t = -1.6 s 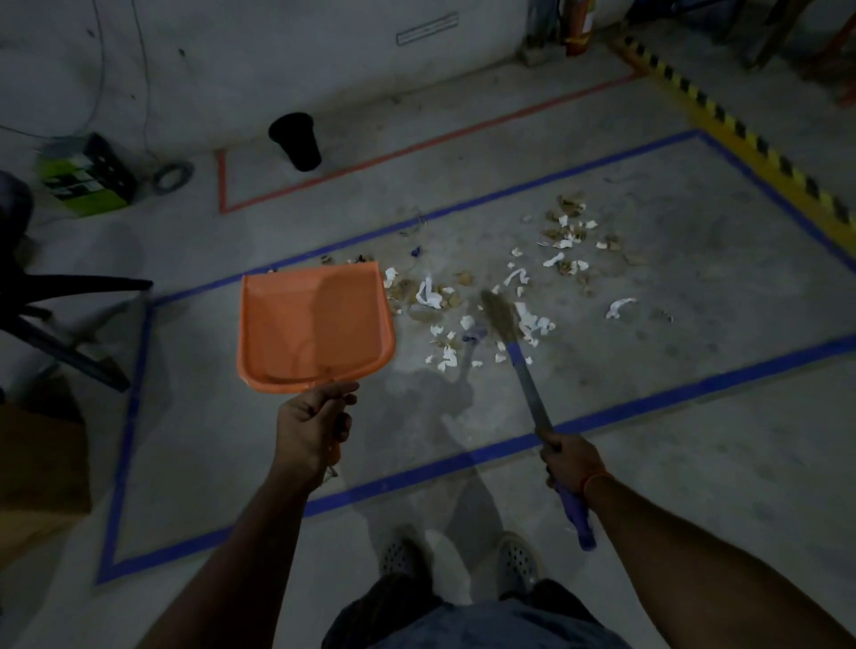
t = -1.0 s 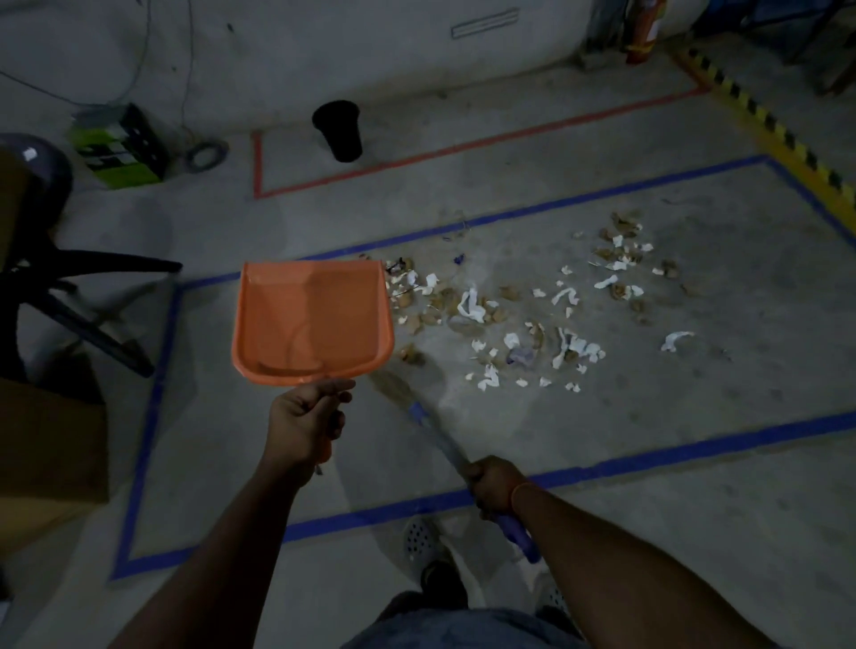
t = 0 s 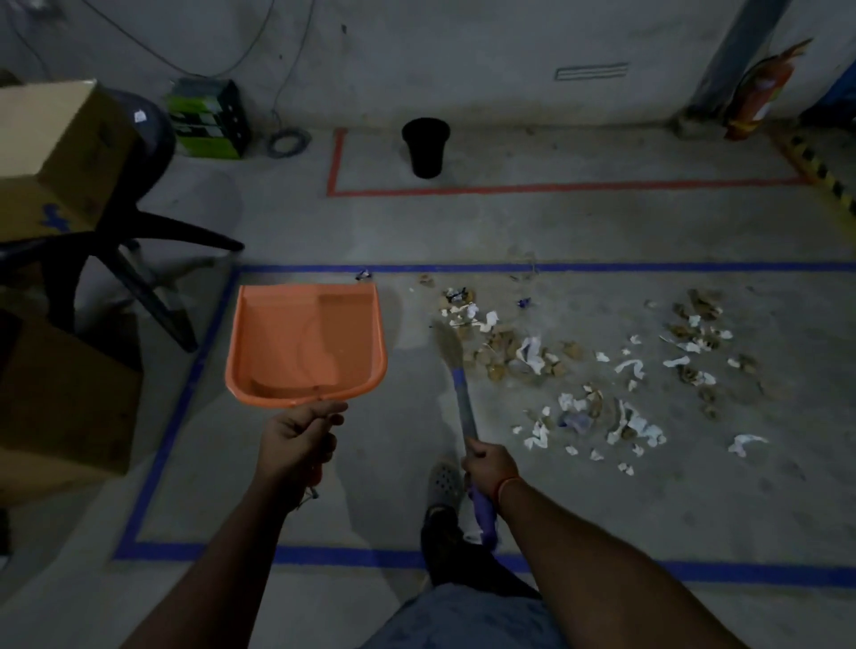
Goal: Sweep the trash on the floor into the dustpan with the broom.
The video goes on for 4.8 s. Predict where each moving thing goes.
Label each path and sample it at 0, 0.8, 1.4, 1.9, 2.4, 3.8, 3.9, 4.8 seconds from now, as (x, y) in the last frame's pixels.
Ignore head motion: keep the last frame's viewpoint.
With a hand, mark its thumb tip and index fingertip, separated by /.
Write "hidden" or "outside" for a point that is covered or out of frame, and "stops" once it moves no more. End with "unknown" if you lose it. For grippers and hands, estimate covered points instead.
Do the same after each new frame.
orange plastic dustpan: (306, 347) (310, 211) (218, 167) (211, 159) (291, 145) (404, 175) (405, 185) (541, 289)
grass broom with blue and grey handle: (467, 415) (507, 333) (323, 258) (363, 264) (449, 269) (498, 346) (492, 360) (576, 497)
pile of paper and cardboard scraps: (582, 371) (566, 307) (477, 266) (460, 251) (513, 264) (554, 289) (543, 286) (640, 351)
left hand: (324, 420)/(343, 413) (318, 268)/(332, 267) (214, 221)/(228, 217) (204, 209)/(216, 205) (279, 191)/(290, 190) (380, 226)/(391, 227) (381, 236)/(391, 236) (495, 340)/(511, 345)
right hand: (467, 464)/(465, 443) (477, 367)/(483, 356) (314, 286)/(311, 285) (344, 287)/(341, 284) (420, 290)/(423, 283) (472, 381)/(476, 373) (463, 398)/(468, 390) (540, 535)/(543, 525)

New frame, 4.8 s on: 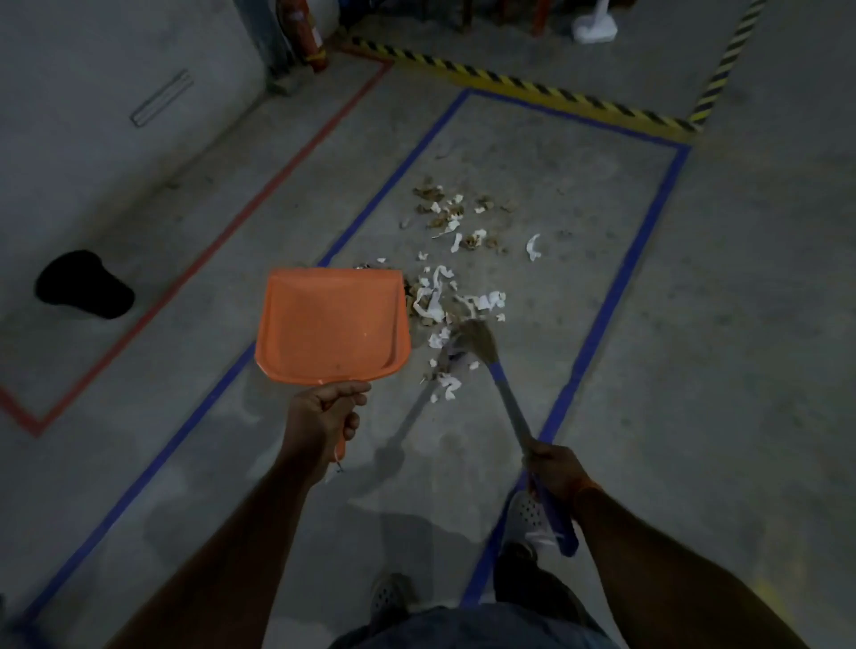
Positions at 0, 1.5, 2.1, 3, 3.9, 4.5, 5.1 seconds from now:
orange plastic dustpan: (333, 328) (538, 96) (556, 63) (551, 19) (570, 5) (531, 26) (499, 30)
grass broom with blue and grey handle: (516, 415) (627, 212) (676, 136) (623, 99) (624, 121) (606, 129) (567, 82)
pile of paper and cardboard scraps: (441, 292) (577, 160) (595, 126) (597, 74) (588, 77) (573, 78) (561, 43)
left hand: (350, 403)/(365, 391) (560, 151)/(573, 140) (581, 112)/(590, 102) (584, 59)/(588, 52) (601, 45)/(606, 34) (562, 64)/(569, 49) (536, 61)/(539, 53)
right hand: (530, 467)/(524, 458) (665, 234)/(645, 231) (701, 161)/(685, 157) (670, 107)/(649, 109) (660, 119)/(641, 128) (647, 128)/(630, 137) (614, 81)/(597, 88)

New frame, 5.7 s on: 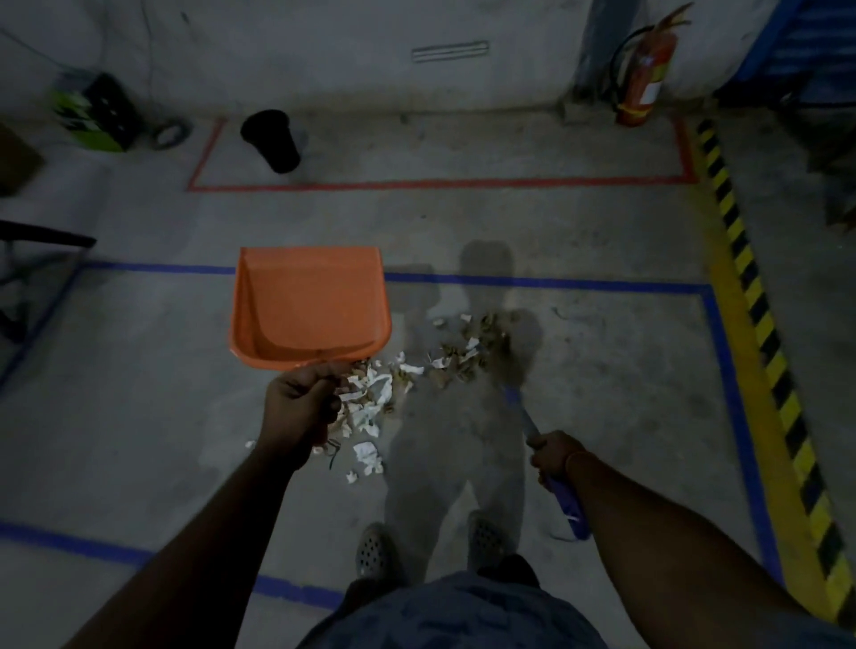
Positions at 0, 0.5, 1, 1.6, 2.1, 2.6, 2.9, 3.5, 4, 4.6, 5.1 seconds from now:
orange plastic dustpan: (310, 309) (315, 314) (309, 308) (284, 319) (273, 330) (280, 296) (261, 258) (220, 207) (206, 182) (231, 169) (221, 186)
grass broom with blue and grey handle: (526, 422) (506, 406) (563, 369) (471, 404) (480, 442) (509, 372) (480, 351) (429, 250) (402, 204) (410, 177) (374, 163)
pile of paper and cardboard scraps: (374, 393) (385, 388) (379, 382) (366, 389) (357, 396) (355, 377) (335, 339) (303, 285) (325, 249) (338, 199) (340, 210)
left hand: (330, 383)/(349, 375) (338, 380)/(354, 374) (330, 378)/(349, 368) (312, 387)/(329, 380) (303, 396)/(320, 387) (310, 361)/(326, 349) (290, 318)/(304, 306) (256, 250)/(265, 242) (253, 219)/(257, 206) (281, 201)/(282, 186) (277, 218)/(275, 203)
right hand: (538, 465)/(532, 447) (555, 456)/(542, 437) (578, 407)/(571, 390) (523, 446)/(507, 428) (521, 486)/(509, 467) (542, 418)/(533, 399) (508, 382)/(496, 369) (464, 272)/(454, 267) (429, 208)/(420, 213) (455, 159)/(441, 169) (409, 157)/(396, 164)

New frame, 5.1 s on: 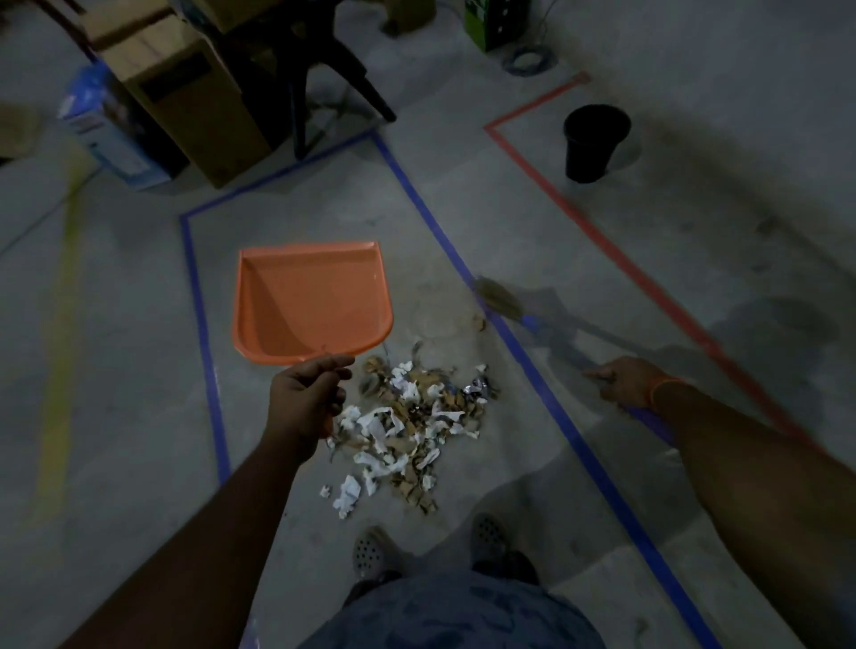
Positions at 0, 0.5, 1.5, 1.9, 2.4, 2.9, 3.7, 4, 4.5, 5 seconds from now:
orange plastic dustpan: (313, 305) (297, 327) (238, 360) (189, 459) (96, 598) outside outside outside outside outside
grass broom with blue and grey handle: (567, 351) (518, 414) (490, 471) (476, 551) outside outside outside (139, 583) (165, 613) outside
pile of paper and cardboard scraps: (405, 427) (408, 422) (354, 475) (280, 558) (244, 643) outside (139, 644) (169, 566) (104, 602) (117, 621)
left hand: (333, 379)/(348, 363) (315, 401)/(332, 386) (263, 435)/(278, 420) (209, 539)/(227, 527) outside outside outside outside outside outside
right hand: (609, 393)/(591, 376) (564, 451)/(547, 433) (542, 529)/(522, 504) (508, 641)/(496, 598) outside outside outside (123, 630)/(137, 604) outside/(163, 643) outside

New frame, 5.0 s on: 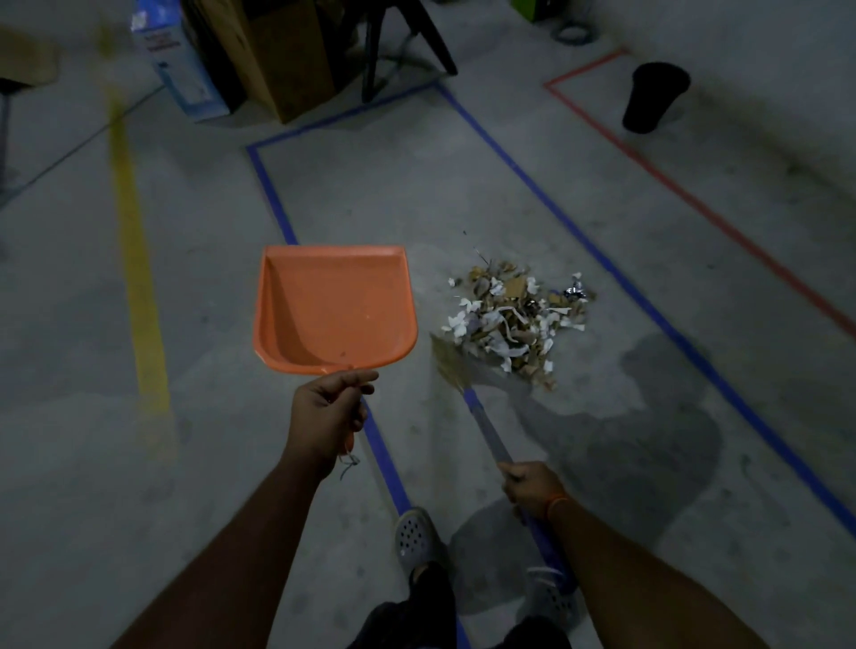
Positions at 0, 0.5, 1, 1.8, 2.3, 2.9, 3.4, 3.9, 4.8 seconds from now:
orange plastic dustpan: (336, 310) (435, 312) (554, 308) (601, 236) (702, 270) (734, 253) (734, 223) (769, 178) (781, 278)
grass broom with blue and grey handle: (491, 439) (591, 434) (712, 437) (768, 346) (803, 333) (844, 354) (847, 297) outside (801, 209)
pile of paper and cardboard scraps: (514, 321) (581, 323) (648, 338) (682, 272) (630, 292) (568, 284) stops
left hand: (351, 392)/(372, 377) (445, 396)/(468, 386) (562, 391)/(581, 384) (614, 304)/(634, 296) (734, 332)/(742, 318) (766, 314)/(777, 298) (768, 279)/(779, 264) (804, 220)/(808, 206) (835, 310)/(833, 293)
right hand: (509, 486)/(500, 470) (616, 488)/(599, 474) (758, 511)/(729, 478) (803, 388)/(780, 377) outside/(836, 357) outside outside outside outside/(842, 212)

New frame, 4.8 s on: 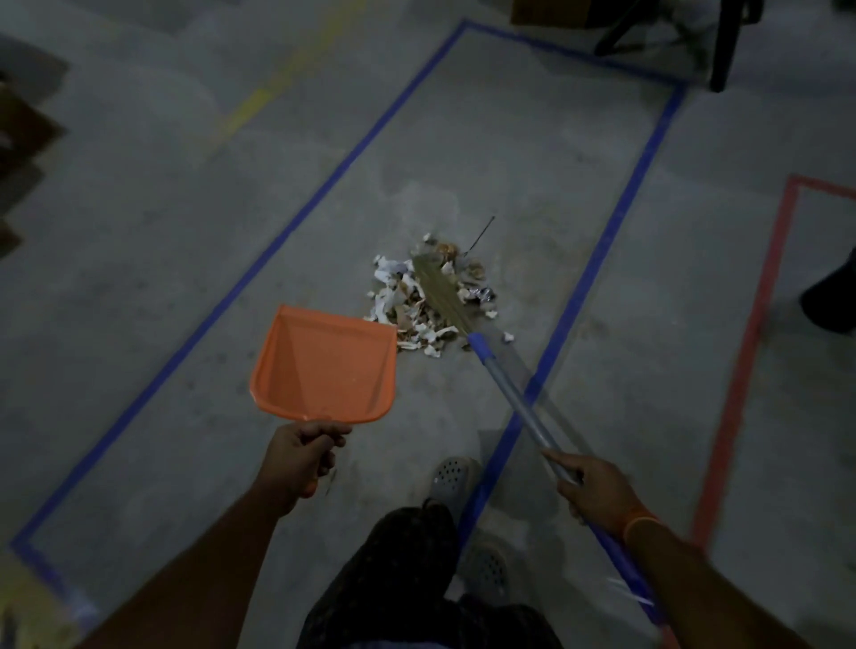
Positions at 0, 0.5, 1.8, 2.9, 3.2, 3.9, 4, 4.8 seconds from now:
orange plastic dustpan: (326, 368) (328, 346) (396, 350) (403, 338) (401, 335) (392, 331) stops
grass broom with blue and grey handle: (518, 403) (490, 371) (488, 397) (477, 405) (478, 408) (486, 406) (487, 406) (497, 412)
left hand: (326, 443)/(346, 435) (312, 404)/(327, 404) (373, 380)/(384, 383) (383, 368)/(395, 369) (383, 365)/(396, 366) (379, 362)/(390, 359) (380, 361)/(390, 359) (374, 366)/(386, 364)
right hand: (564, 486)/(543, 453) (496, 434)/(494, 408) (478, 424)/(481, 415) (475, 405)/(470, 400) (470, 400)/(473, 401) (476, 376)/(479, 374) (478, 373)/(481, 375) (491, 378)/(488, 378)

